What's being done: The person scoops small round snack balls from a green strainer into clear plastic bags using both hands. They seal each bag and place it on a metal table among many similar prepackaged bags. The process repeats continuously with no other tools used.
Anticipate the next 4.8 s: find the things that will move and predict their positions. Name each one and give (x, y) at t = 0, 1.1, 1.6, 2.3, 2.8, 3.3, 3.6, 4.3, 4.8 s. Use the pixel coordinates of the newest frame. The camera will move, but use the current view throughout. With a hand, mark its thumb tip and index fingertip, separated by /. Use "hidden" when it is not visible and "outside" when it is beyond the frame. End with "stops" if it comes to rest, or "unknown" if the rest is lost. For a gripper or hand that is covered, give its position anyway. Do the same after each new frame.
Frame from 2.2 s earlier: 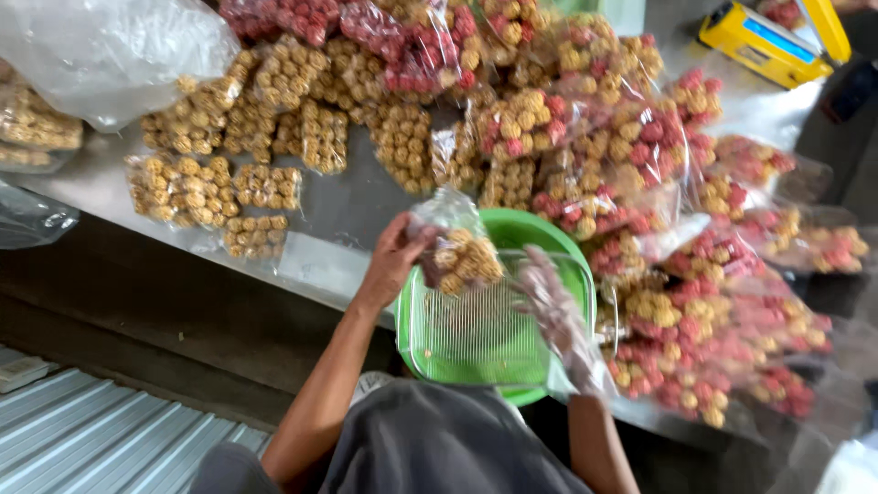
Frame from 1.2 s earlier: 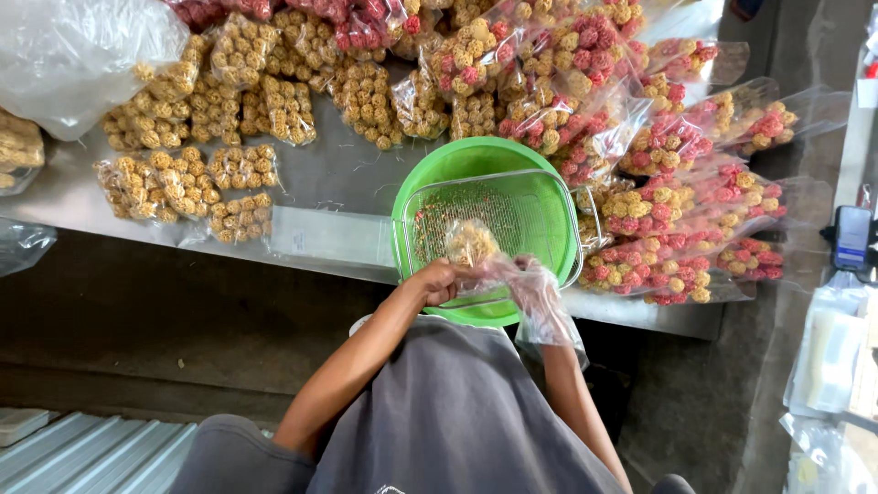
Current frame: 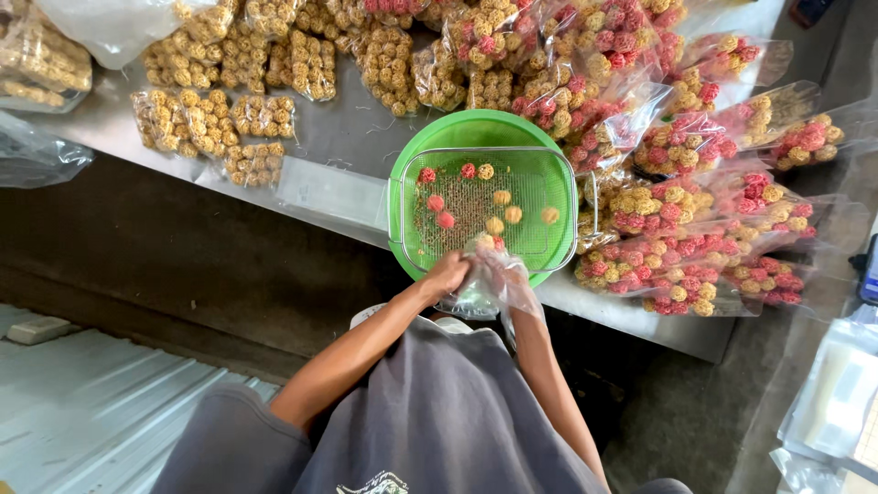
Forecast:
packet of yellow snack balls: (209, 121) (209, 121) (210, 122) (192, 122) (185, 93) (250, 41) (378, 147) (470, 235) (496, 235)
packet of red snack balls: hidden outside outside outside outside outside (436, 175) (492, 229) (511, 237)
left hand: (472, 260)/(475, 270) outside (217, 139)/(198, 144) (202, 139)/(185, 140) (179, 107)/(173, 92) (235, 54)/(251, 19) (373, 113)/(391, 109) (499, 214)/(499, 233) (515, 206)/(522, 246)
right hand: (483, 258)/(480, 253) (467, 206)/(473, 206) (348, 163)/(359, 161) outside outside (327, 1)/outside (437, 178)/(430, 169) (473, 249)/(474, 237) (494, 256)/(499, 252)

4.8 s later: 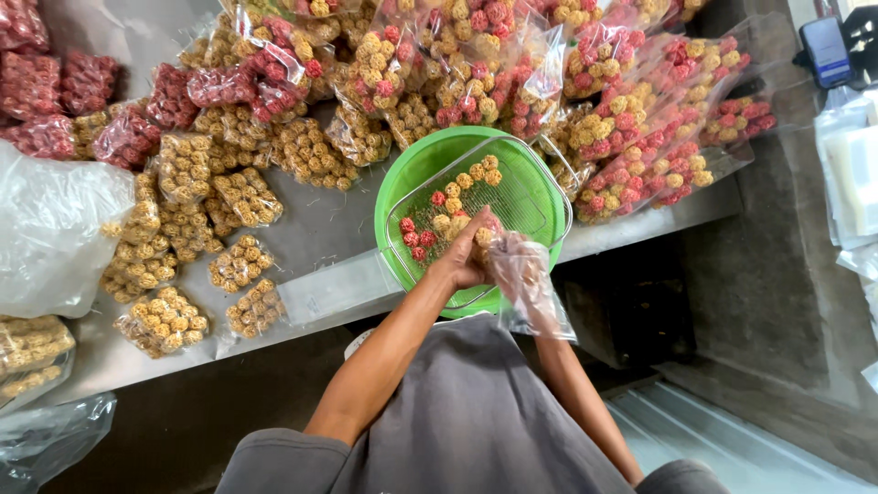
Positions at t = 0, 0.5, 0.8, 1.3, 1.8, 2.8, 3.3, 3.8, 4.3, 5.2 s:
packet of yellow snack balls: (486, 242) (475, 230) (465, 238) (470, 247) (486, 261) (115, 167) hidden hidden hidden hidden
packet of red snack balls: (499, 236) (498, 221) (502, 232) (485, 239) (497, 254) (175, 130) hidden hidden hidden hidden
clear plastic bag: hidden hidden hidden hidden hidden hidden hidden (333, 281) (260, 229) (374, 262)
left hand: (485, 210)/(513, 235) (510, 226)/(520, 242) (506, 233)/(520, 243) (502, 271)/(504, 272) (488, 305)/(485, 304) (172, 193)/(172, 188) outside (288, 289)/(283, 272) (261, 263)/(260, 261) (340, 232)/(345, 213)
right hand: (495, 260)/(498, 254) (507, 256)/(511, 244) (497, 270)/(501, 248) (505, 255)/(511, 256) (489, 243)/(485, 240) (456, 238)/(489, 236) (453, 239)/(458, 237) (442, 246)/(464, 231) (268, 261)/(262, 227) (366, 235)/(358, 218)

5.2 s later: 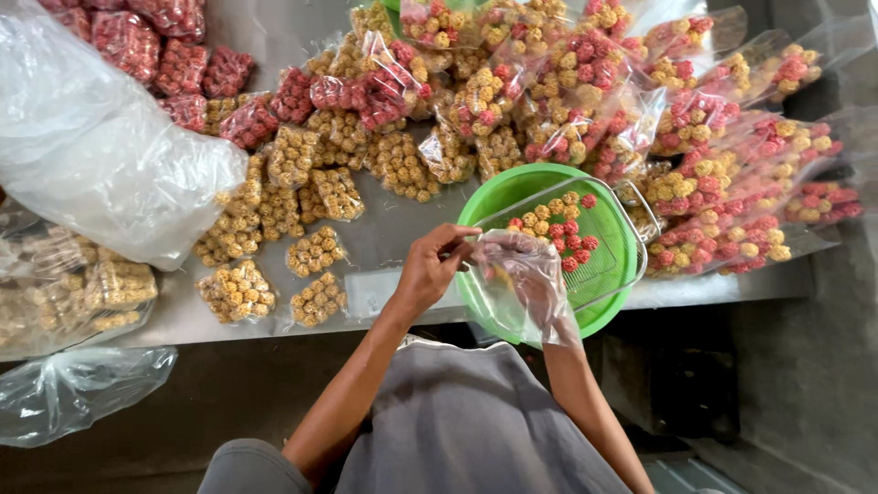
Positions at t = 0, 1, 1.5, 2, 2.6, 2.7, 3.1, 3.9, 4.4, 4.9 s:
clear plastic bag: (497, 281) (529, 226) (574, 240) (566, 262) (536, 277) (539, 273) (550, 265) (556, 262) (545, 257) (552, 263)
left hand: (469, 248)/(478, 232) (508, 211)/(511, 192) (542, 255)/(569, 208) (554, 299)/(587, 254) (507, 276)/(525, 226) (507, 272)/(527, 225) (519, 270)/(545, 221) (517, 272)/(540, 214) (514, 267)/(524, 220) (533, 282)/(549, 216)
right hand: (504, 256)/(492, 238) (551, 240)/(555, 245) (564, 249)/(565, 238) (551, 272)/(544, 260) (534, 259)/(558, 220) (535, 261)/(557, 225) (530, 271)/(541, 234) (611, 287)/(620, 226) (540, 302)/(540, 271) (604, 256)/(624, 213)

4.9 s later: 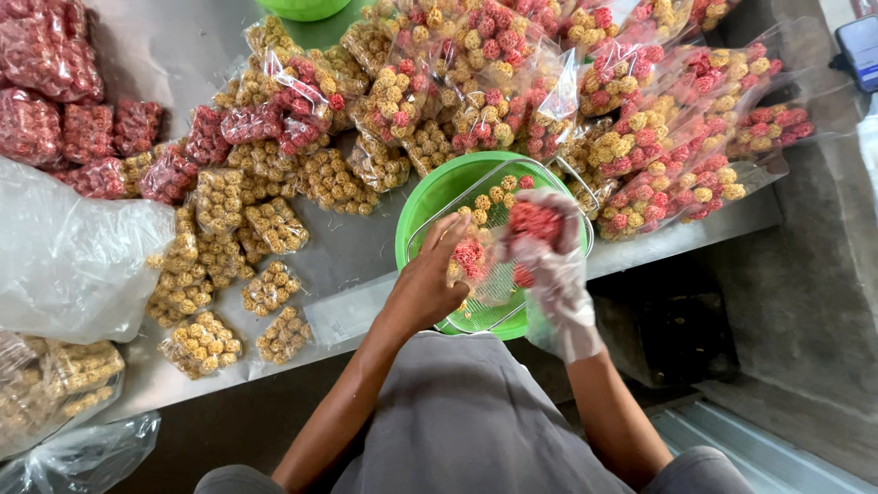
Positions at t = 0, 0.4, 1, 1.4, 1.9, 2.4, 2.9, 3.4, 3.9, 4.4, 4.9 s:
clear plastic bag: (476, 262) (466, 252) (448, 266) (466, 266) (458, 252) (464, 252) (472, 258) (481, 263) (469, 249) (461, 243) (467, 239)
left hand: (460, 286)/(464, 214) (434, 262)/(447, 212) (423, 280)/(435, 229) (453, 286)/(449, 222) (427, 266)/(428, 212) (432, 264)/(438, 210) (438, 283)/(447, 219) (468, 283)/(471, 229) (447, 259)/(438, 211) (437, 256)/(428, 207) (442, 261)/(446, 204)
right hand: (511, 252)/(525, 202) (526, 248)/(522, 216) (469, 276)/(466, 234) (514, 237)/(518, 223) (504, 231)/(508, 203) (430, 259)/(431, 226) (508, 250)/(502, 235) (484, 253)/(481, 235) (480, 262)/(485, 233) (473, 264)/(476, 246) (469, 250)/(470, 231)

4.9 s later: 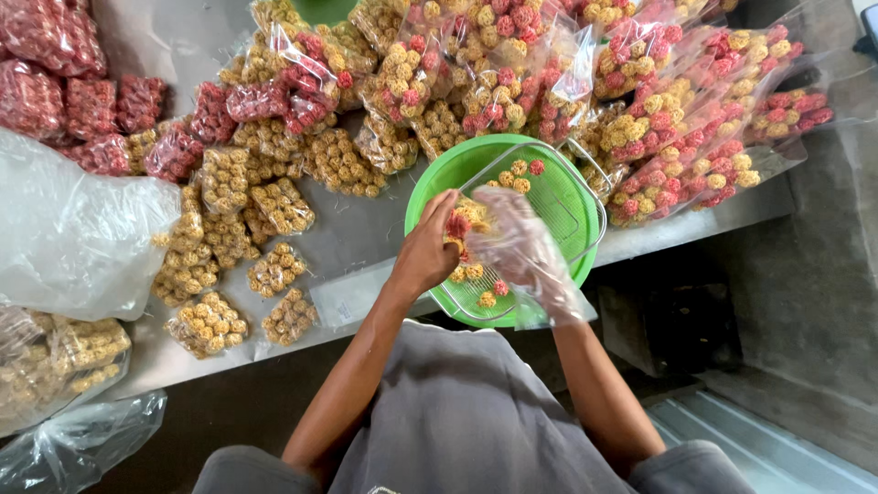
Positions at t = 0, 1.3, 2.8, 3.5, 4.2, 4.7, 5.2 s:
clear plastic bag: (473, 228) (477, 234) (475, 235) (461, 211) (492, 231) (496, 231) (462, 194)
left hand: (447, 250)/(453, 192) (455, 254)/(461, 187) (464, 271)/(456, 218) (431, 243)/(429, 173) (468, 255)/(482, 205) (476, 264)/(479, 214) (431, 162)/(453, 157)
right hand: (476, 238)/(477, 218) (505, 230)/(519, 205) (476, 231)/(472, 213) (446, 255)/(447, 244) (485, 327)/(484, 317) (497, 237)/(504, 209) (536, 224)/(537, 216)

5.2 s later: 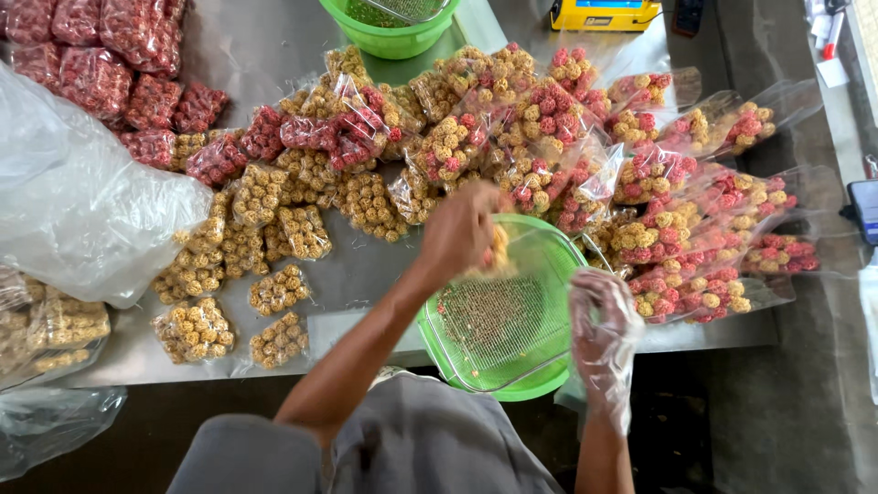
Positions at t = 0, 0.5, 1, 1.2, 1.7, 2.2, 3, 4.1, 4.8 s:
clear plastic bag: (494, 247) (448, 76) (462, 90) stops
packet of red snack balls: (217, 159) (217, 159) (217, 159) (217, 159) (217, 159) (227, 155) (233, 155) (503, 379) (515, 369)
packet of yellow snack balls: (305, 232) (305, 232) (305, 232) (305, 232) (305, 232) (305, 232) (316, 219) (517, 352) (527, 339)
left hand: (481, 214)/(502, 214) (477, 76)/(458, 37) (414, 272)/(407, 254) (345, 327)/(332, 318) (295, 320)/(266, 336) (229, 166)/(213, 153) (238, 167)/(226, 155) (521, 333)/(517, 344) (528, 326)/(512, 344)
right hand: (572, 291)/(574, 284) (538, 336)/(537, 330) (532, 322)/(532, 313) (505, 315)/(500, 306) (386, 286)/(385, 276) (344, 256)/(352, 265) (343, 234)/(331, 224) (535, 334)/(526, 330) (534, 329)/(533, 328)

